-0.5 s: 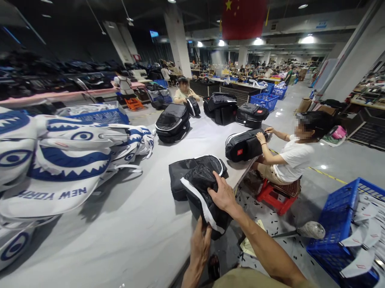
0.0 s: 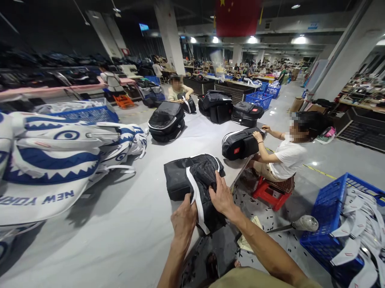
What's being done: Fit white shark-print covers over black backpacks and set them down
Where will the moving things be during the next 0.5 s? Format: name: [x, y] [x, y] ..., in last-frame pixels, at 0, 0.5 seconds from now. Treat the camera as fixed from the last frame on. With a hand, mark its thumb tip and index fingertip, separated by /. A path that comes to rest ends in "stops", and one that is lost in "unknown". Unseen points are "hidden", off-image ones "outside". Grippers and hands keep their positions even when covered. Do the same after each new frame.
white shark-print backpack with black lining: [208, 196] [202, 216]
right hand: [212, 187]/[217, 170] [221, 190]/[213, 175]

